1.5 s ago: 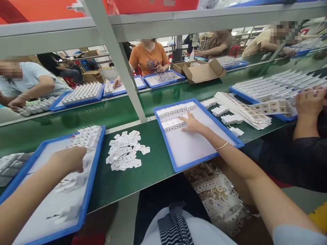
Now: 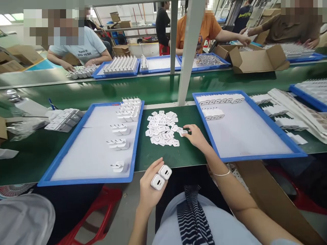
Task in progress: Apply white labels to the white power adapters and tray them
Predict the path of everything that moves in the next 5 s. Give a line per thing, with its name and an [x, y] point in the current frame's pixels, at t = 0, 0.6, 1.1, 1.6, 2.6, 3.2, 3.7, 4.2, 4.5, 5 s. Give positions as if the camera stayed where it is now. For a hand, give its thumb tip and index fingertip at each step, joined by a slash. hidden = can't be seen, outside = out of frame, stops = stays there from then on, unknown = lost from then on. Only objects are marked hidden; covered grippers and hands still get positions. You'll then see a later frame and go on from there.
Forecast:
white power adapter: [165, 172] [178, 163] [190, 161] [192, 159] [193, 163] [190, 160] [196, 162] [194, 162] [195, 155] [197, 156]
white power adapter: [158, 182] [168, 169] [179, 168] [183, 171] [185, 175] [181, 169] [183, 171] [186, 172] [186, 168] [190, 168]
white square label: [184, 131] [187, 141] [200, 143] [198, 162] [195, 166] [189, 161] [194, 165] [193, 164] [193, 156] [195, 157]
white square label: hidden [182, 143] [185, 149] [186, 149] [187, 152] [184, 151] [191, 152] [201, 146] [193, 165] [193, 168]
left hand: [165, 175]/[165, 164] [182, 170]/[180, 157] [194, 169]/[191, 154] [193, 168]/[191, 153] [189, 171]/[192, 156] [190, 167]/[190, 154] [199, 173]/[197, 157] [189, 170]/[194, 158] [193, 164]/[191, 151] [193, 164]/[194, 152]
right hand: [182, 135]/[180, 129] [181, 143]/[183, 142] [201, 140]/[194, 134] [201, 159]/[196, 155] [195, 164]/[196, 156] [189, 159]/[192, 155] [194, 155]/[193, 152] [203, 151]/[204, 155] [197, 164]/[203, 172] [195, 168]/[203, 176]

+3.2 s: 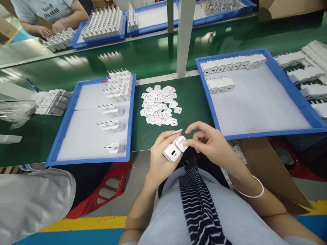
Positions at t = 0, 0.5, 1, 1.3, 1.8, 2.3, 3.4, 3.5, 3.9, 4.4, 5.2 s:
white power adapter: [181, 144] [186, 148] [186, 146] [186, 138] [188, 139] [191, 142] [190, 144] [190, 144] [191, 144] [189, 143] [188, 146]
white power adapter: [172, 152] [173, 155] [178, 154] [177, 151] [182, 151] [185, 154] [185, 155] [185, 155] [184, 155] [183, 154] [175, 151]
white square label: [182, 143] [187, 148] [188, 145] [188, 138] [190, 138] [192, 141] hidden hidden hidden hidden [188, 146]
white square label: [178, 132] [184, 134] [197, 127] [185, 148] [185, 151] [188, 154] [187, 155] [187, 155] [187, 154] [185, 154] [175, 151]
left hand: [184, 149]/[183, 136] [192, 156]/[191, 140] [183, 151]/[189, 139] [187, 146]/[185, 133] [187, 146]/[189, 134] [190, 149]/[192, 137] [189, 151]/[194, 139] [188, 151]/[194, 139] [188, 151]/[193, 139] [186, 150]/[192, 139] [195, 157]/[192, 140]
right hand: [183, 141]/[186, 137] [188, 137]/[187, 133] [198, 132]/[200, 136] [189, 147]/[196, 155] [188, 151]/[196, 159] [192, 154]/[203, 165] [191, 156]/[202, 163] [191, 155]/[202, 163] [190, 155]/[201, 163] [190, 154]/[199, 163] [195, 150]/[194, 139]

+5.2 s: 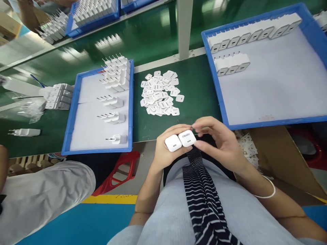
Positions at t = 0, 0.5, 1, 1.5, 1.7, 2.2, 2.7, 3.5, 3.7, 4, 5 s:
pair of white power adapters: [113, 101] [113, 101] [113, 101] [113, 101] [113, 101] [113, 101] [112, 104] [102, 95] stops
pair of white power adapters: [114, 118] [114, 118] [114, 118] [114, 118] [114, 118] [114, 118] [114, 118] [114, 118] [114, 118] [106, 122] [114, 103]
white power adapter: [187, 138] [185, 133] [174, 139] [145, 129] [139, 114] [117, 98] [120, 102] hidden hidden hidden hidden
white power adapter: [173, 143] [170, 141] [167, 142] [132, 139] [84, 139] [97, 109] [104, 104] hidden hidden hidden hidden
left hand: [195, 149]/[192, 131] [182, 139]/[179, 124] [164, 141]/[167, 144] [135, 142]/[130, 133] [95, 139]/[83, 132] [100, 117]/[97, 105] [114, 109]/[109, 102] [90, 111]/[96, 105] [101, 117]/[102, 109] [102, 127]/[102, 119] [115, 111]/[105, 102]
right hand: [194, 142]/[193, 130] [187, 138]/[178, 130] [175, 142]/[166, 139] [143, 131]/[136, 128] [133, 107]/[131, 110] [116, 100]/[112, 92] [121, 107]/[117, 100] [114, 120]/[103, 109] [108, 132]/[103, 118] [110, 123]/[106, 119] [122, 106]/[121, 95]

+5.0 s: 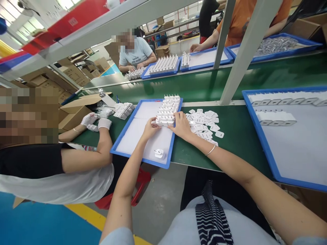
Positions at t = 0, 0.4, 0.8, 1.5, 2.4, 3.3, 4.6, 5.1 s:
pair of white power adapters: [283, 118] [283, 118] [283, 118] [277, 109] [301, 116] [215, 159] [205, 147] [229, 149]
white square label: hidden hidden hidden hidden hidden hidden [213, 126] [234, 136]
left hand: [162, 127]/[157, 119] [162, 124]/[158, 121] [162, 125]/[158, 117] [190, 147]/[187, 138] [208, 160]/[210, 153] [212, 159]/[218, 147] [212, 153]/[207, 143] [238, 159]/[231, 145]
right hand: [169, 125]/[172, 117] [169, 124]/[172, 117] [177, 145]/[175, 129] [257, 110]/[274, 101] [293, 120]/[293, 111] [214, 152]/[209, 148] [212, 129]/[211, 128] [232, 139]/[229, 134]

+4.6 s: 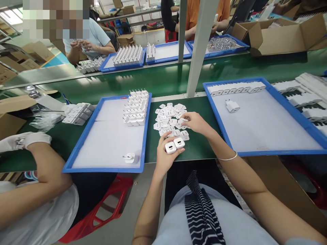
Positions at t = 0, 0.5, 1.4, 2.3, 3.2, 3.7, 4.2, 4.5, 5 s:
pair of white power adapters: [175, 145] [196, 143] [205, 146] [206, 152] [203, 150] [205, 154] [203, 153] [203, 155] [203, 157]
white square label: [182, 121] [198, 130] [213, 142] [205, 151] [198, 149] [201, 155] hidden hidden hidden
white square label: hidden hidden [192, 134] [195, 139] [192, 138] [200, 141] [200, 158] [200, 159] [200, 161]
left hand: [183, 148]/[178, 139] [204, 150]/[197, 139] [203, 151]/[199, 140] [199, 153]/[200, 144] [205, 155]/[199, 144] [208, 163]/[201, 148] [204, 155]/[203, 146] [203, 156]/[204, 147] [203, 157]/[205, 150]
right hand: [181, 125]/[180, 124] [197, 133]/[194, 128] [214, 141]/[214, 137] [205, 152]/[214, 142] [198, 151]/[207, 145] [201, 141]/[203, 142] [202, 156]/[209, 163] [201, 157]/[208, 164] [200, 159]/[208, 164]

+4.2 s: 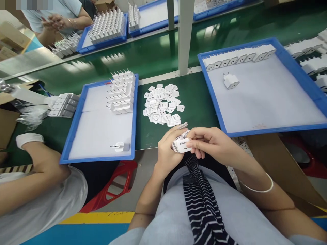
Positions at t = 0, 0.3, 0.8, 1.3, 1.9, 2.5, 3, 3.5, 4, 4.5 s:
left hand: [190, 141]/[189, 132] [189, 142]/[190, 133] [190, 143]/[192, 135] [192, 145]/[194, 138] [193, 145]/[195, 138] [194, 146]/[195, 139] [193, 144]/[195, 139] [190, 144]/[193, 137] [192, 143]/[195, 135] [200, 147]/[194, 135]
right hand: [186, 144]/[192, 150] [185, 144]/[192, 150] [184, 146]/[193, 151] [187, 147]/[195, 153] [188, 147]/[195, 152] [188, 149]/[195, 152] [186, 147]/[195, 151] [186, 146]/[196, 149] [186, 148]/[198, 152] [197, 140]/[202, 128]

